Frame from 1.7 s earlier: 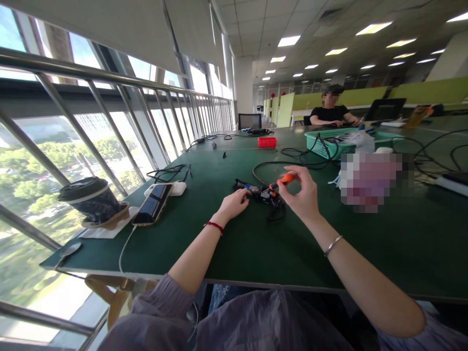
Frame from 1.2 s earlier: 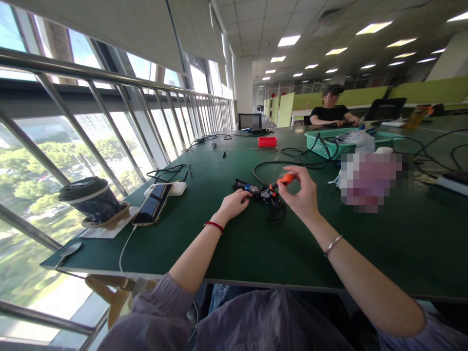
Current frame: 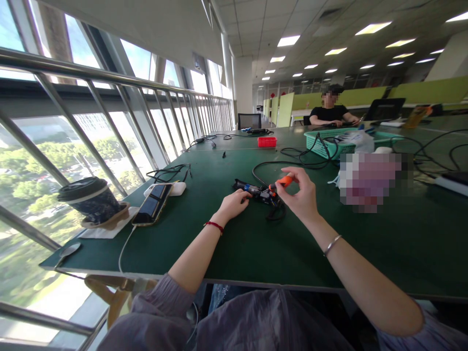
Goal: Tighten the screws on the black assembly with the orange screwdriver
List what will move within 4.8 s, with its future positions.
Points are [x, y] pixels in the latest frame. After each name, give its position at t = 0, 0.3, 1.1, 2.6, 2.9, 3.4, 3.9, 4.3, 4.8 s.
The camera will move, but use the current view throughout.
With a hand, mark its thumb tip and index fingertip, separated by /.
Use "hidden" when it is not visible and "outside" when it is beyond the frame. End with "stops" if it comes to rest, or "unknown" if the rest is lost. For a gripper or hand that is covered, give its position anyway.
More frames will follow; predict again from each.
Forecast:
orange screwdriver: [282, 182] [285, 189] [283, 182] [286, 186] [283, 181] [288, 188] [292, 187] [292, 186] [291, 183]
right hand: [278, 184]/[280, 174] [276, 184]/[279, 181] [279, 183]/[281, 174] [278, 183]/[280, 180] [279, 184]/[279, 175] [279, 184]/[279, 192] [286, 181]/[284, 189] [284, 180]/[282, 188] [285, 184]/[285, 174]

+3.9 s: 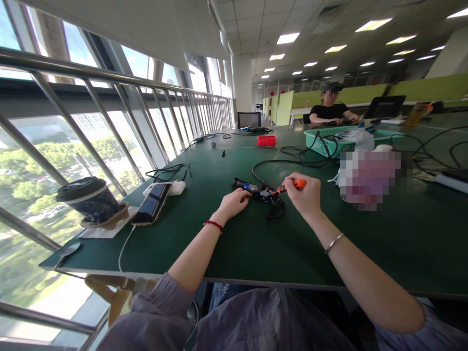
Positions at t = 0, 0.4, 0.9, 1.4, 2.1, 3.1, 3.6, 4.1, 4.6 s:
right hand: [286, 179]/[283, 188] [284, 178]/[281, 186] [284, 182]/[284, 172] [284, 176]/[284, 179] [284, 180]/[285, 170] stops

